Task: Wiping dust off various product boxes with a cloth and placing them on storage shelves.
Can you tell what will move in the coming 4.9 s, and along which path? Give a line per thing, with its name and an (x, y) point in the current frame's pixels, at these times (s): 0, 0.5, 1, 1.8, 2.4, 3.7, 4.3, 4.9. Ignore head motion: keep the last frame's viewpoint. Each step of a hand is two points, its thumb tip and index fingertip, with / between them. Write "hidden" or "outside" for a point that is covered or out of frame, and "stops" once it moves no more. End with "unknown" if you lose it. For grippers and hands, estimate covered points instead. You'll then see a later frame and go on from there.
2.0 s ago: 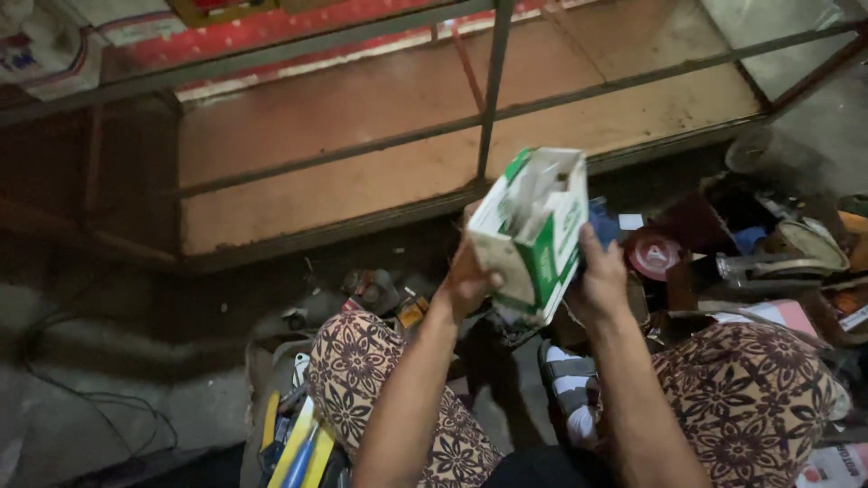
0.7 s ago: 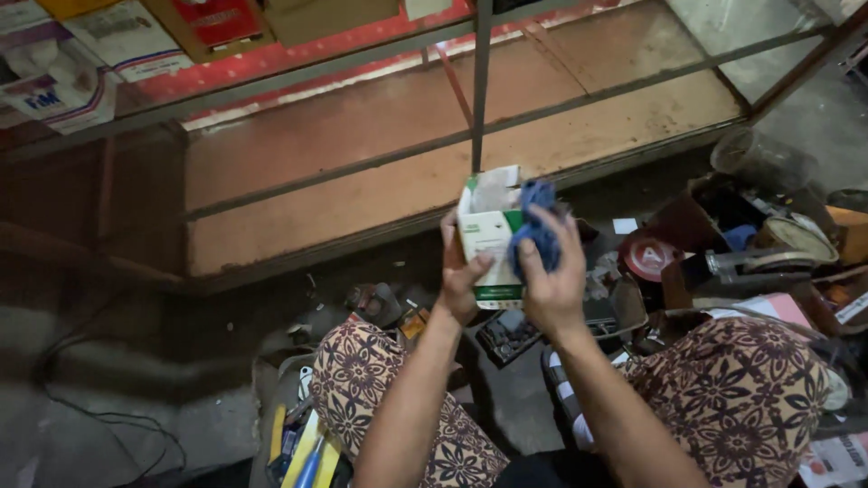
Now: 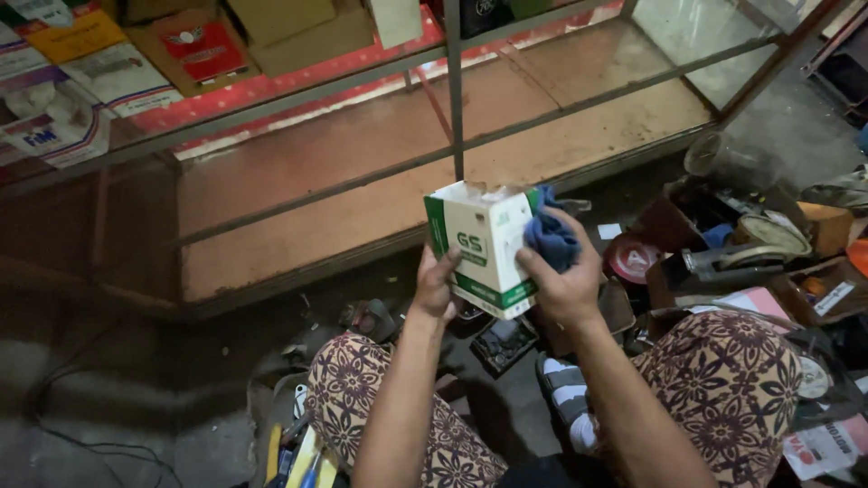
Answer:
green and white GS box: (483, 249) (465, 241) (500, 247) (462, 227) (472, 237) (442, 221) (426, 221) (401, 211)
blue cloth: (551, 233) (522, 252) (573, 229) (480, 302) (519, 244) (482, 236) (490, 257) (513, 263)
left hand: (461, 250)/(450, 225) (453, 245)/(435, 224) (470, 259)/(447, 223) (412, 271)/(442, 253) (404, 258)/(434, 220) (449, 247)/(401, 228) (417, 257)/(389, 244) (418, 243)/(348, 240)
right hand: (506, 255)/(536, 212) (501, 278)/(499, 252) (526, 252)/(554, 219) (468, 343)/(464, 324) (461, 276)/(510, 221) (453, 251)/(469, 255) (502, 239)/(497, 228) (531, 241)/(529, 242)

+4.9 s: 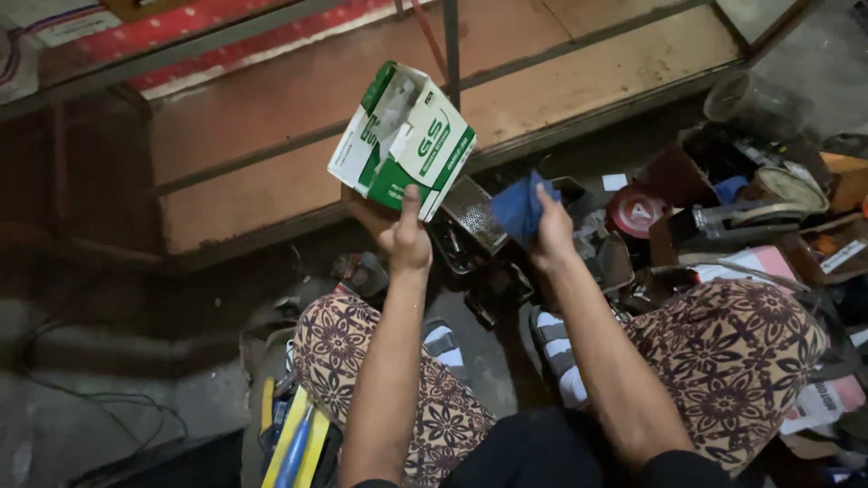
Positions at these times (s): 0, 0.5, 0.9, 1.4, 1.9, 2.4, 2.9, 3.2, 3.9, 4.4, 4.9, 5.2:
green and white GS box: (403, 145) (426, 156) (431, 153) (420, 138) (407, 118) (254, 20) (121, 23) (109, 26) (110, 15) (113, 14) (201, 18) outside
blue cloth: (521, 207) (506, 233) stops
left hand: (420, 182)/(344, 176) (433, 207)/(362, 171) (423, 196)/(370, 157) (389, 180)/(347, 150) (380, 183)/(336, 164) (354, 180)/(324, 168) (338, 197)/(327, 185) (338, 194)/(330, 178) (328, 194)/(318, 181) (328, 194)/(320, 180) (341, 197)/(332, 185) (343, 197)/(341, 182)
right hand: (542, 185)/(539, 186) (500, 194)/(508, 189) (478, 193)/(461, 142) (452, 176)/(453, 143) (430, 164)/(435, 128) (297, 71)/(290, 18) (167, 57)/outside (156, 65)/(148, 2) (158, 62)/outside (139, 51)/outside (241, 67)/outside (477, 12)/outside

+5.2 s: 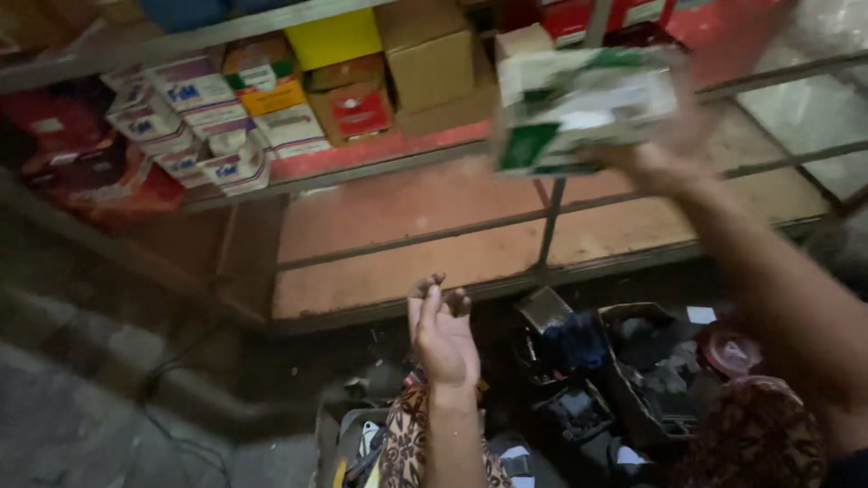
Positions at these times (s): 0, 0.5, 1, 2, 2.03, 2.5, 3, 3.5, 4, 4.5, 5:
green and white GS box: (586, 111) (832, 40) (768, 42) (700, 17) (700, 14) (734, 19) (730, 11) (726, 3) stops
left hand: (431, 295)/(430, 280) (445, 295)/(444, 283) (448, 298)/(448, 284) (461, 303)/(466, 288) (462, 303)/(466, 288) (462, 303)/(465, 289) (469, 307)/(472, 294) (482, 320)/(481, 306) (487, 322)/(485, 308) (503, 327)/(498, 312) (513, 328)/(506, 309)
right hand: (580, 167)/(616, 65) (841, 59)/outside (795, 51)/(801, 13) (697, 44)/outside (700, 51)/outside (778, 37)/outside unknown

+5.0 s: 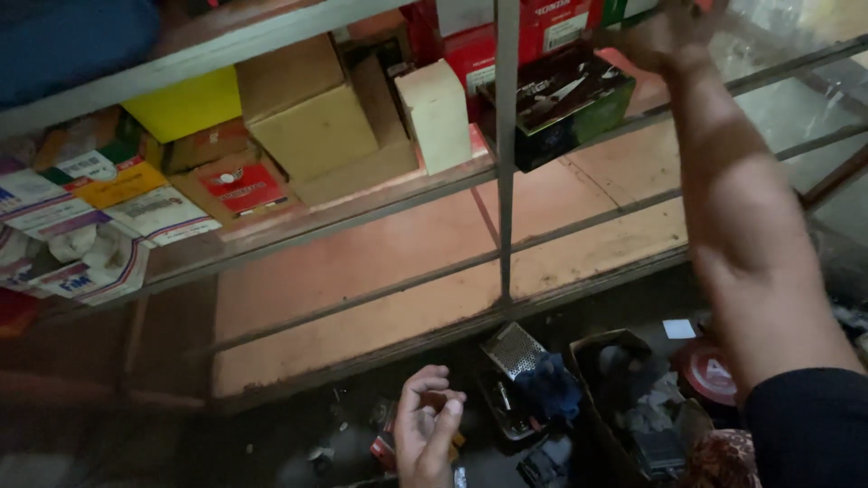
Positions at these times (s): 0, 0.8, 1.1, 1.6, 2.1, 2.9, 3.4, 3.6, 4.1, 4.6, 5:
blue cloth: (549, 388) (549, 388) (549, 388) (537, 376) (522, 374) (651, 399) (566, 382) (528, 382) (496, 385) (481, 392) (493, 394)
left hand: (455, 407)/(446, 383) (465, 384)/(456, 359) (503, 381)/(489, 361) (534, 411)/(526, 360) (514, 383)/(502, 354) (599, 409)/(626, 364) (537, 363)/(558, 346) (509, 362)/(527, 358) (479, 359)/(491, 359) (466, 372)/(477, 372) (476, 375)/(490, 376)
right hand: (590, 30)/outside (666, 204)/(683, 168) (686, 391)/(679, 355) outside/(617, 470) outside/(594, 462) (638, 455)/(658, 379) (673, 473)/(706, 398) (825, 459)/(850, 422) outside outside outside

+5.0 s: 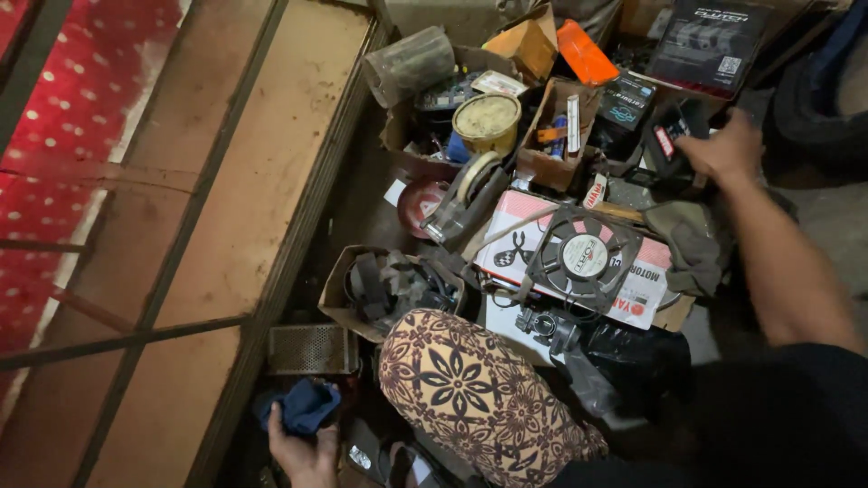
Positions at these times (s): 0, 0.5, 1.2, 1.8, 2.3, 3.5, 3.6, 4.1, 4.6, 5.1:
blue cloth: (301, 405) (299, 405) (299, 411) (289, 426) (288, 431) outside (329, 478) (268, 443) outside outside
black and white Bosch box: (646, 165) (646, 165) (679, 150) (673, 159) (682, 150) (308, 464) outside (204, 452) (250, 388) (232, 441)
small open black box: (675, 140) (630, 91) (620, 92) (620, 92) (620, 92) hidden hidden hidden hidden hidden
left hand: (276, 407)/(295, 386) (272, 404)/(288, 384) (276, 419)/(295, 395) (259, 427)/(278, 404) (262, 434)/(278, 411) outside/(270, 446) outside/(310, 438) (293, 421)/(261, 408) (265, 426)/(296, 406) (287, 446)/(178, 460)
right hand: (685, 141)/(724, 118) (619, 97)/(654, 76) (673, 164)/(706, 174) (684, 172)/(717, 150) (684, 174)/(707, 164) (354, 295)/(329, 288) (307, 364)/(281, 360) outside (293, 453)/outside (252, 452)/(193, 462)

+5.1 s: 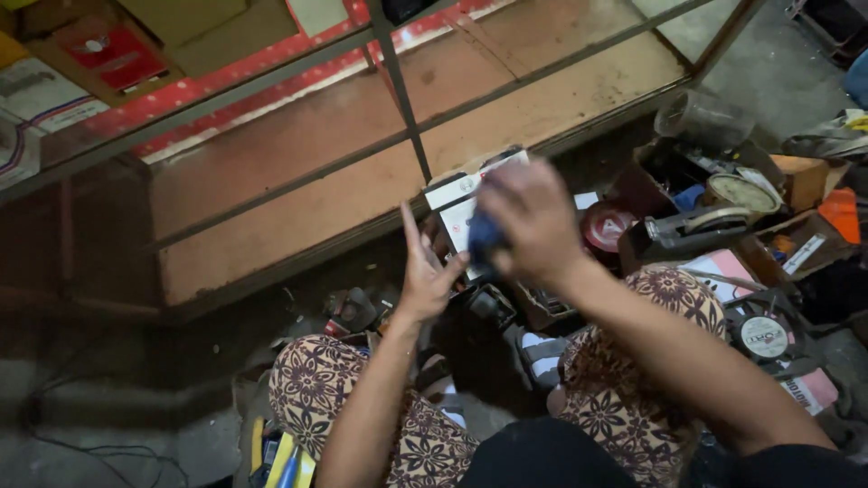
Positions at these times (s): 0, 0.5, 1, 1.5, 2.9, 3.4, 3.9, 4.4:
blue cloth: (488, 233) (504, 215) (469, 291) (454, 283) (467, 277) (434, 291) (434, 261) (457, 255)
black and white Bosch box: (469, 214) (476, 222) (444, 246) (471, 247) (411, 248) (416, 235) (476, 242) (456, 273)
left hand: (470, 257)/(399, 207) (480, 272)/(413, 209) (395, 258)/(434, 237) (396, 263)/(436, 237) (358, 256)/(389, 223) (366, 256)/(391, 217) (398, 271)/(416, 256) (416, 275)/(438, 266)
right hand: (488, 225)/(476, 191) (483, 218)/(484, 180) (466, 309)/(442, 264) (461, 317)/(425, 260) (462, 268)/(460, 228) (449, 343)/(406, 285) (442, 286)/(411, 238) (451, 257)/(438, 212)

